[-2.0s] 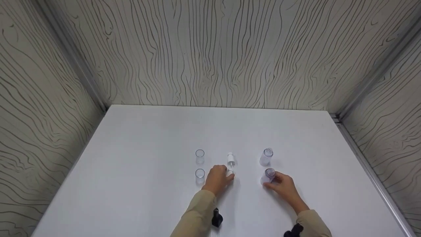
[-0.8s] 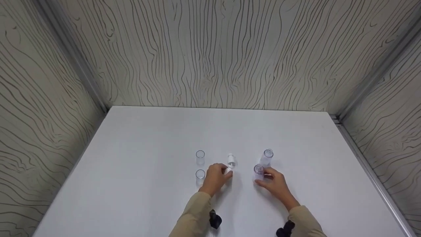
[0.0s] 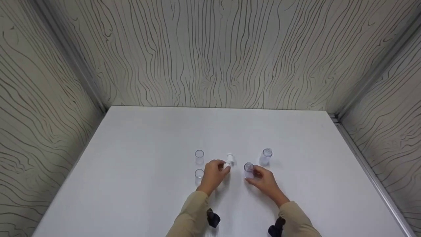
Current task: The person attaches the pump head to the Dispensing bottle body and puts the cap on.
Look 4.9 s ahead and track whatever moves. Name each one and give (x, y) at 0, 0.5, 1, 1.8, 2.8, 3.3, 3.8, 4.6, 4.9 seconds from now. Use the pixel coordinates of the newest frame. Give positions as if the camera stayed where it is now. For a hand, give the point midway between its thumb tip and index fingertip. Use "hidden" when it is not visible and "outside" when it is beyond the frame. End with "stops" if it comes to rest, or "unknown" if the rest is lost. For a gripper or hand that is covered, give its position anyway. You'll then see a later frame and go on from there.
white pump head: (227, 165) (227, 164) (226, 161) (223, 155) (224, 155) (226, 157) stops
clear dispensing bottle body: (249, 171) (243, 170) (241, 171) (235, 172) stops
left hand: (233, 171) (233, 170) (232, 167) (229, 161) (231, 162) (233, 163) stops
right hand: (252, 179) (246, 179) (244, 180) (240, 181) (239, 181) stops

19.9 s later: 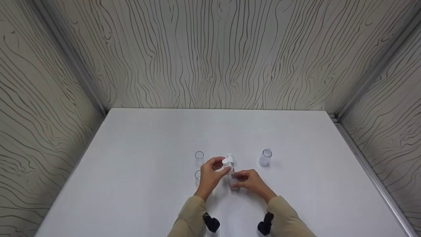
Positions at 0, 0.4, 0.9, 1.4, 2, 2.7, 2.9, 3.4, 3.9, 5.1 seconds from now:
left hand: (233, 168) (233, 167) (234, 169) (234, 169) (234, 170) (236, 170) (235, 169) (233, 169) (229, 168) (211, 172)

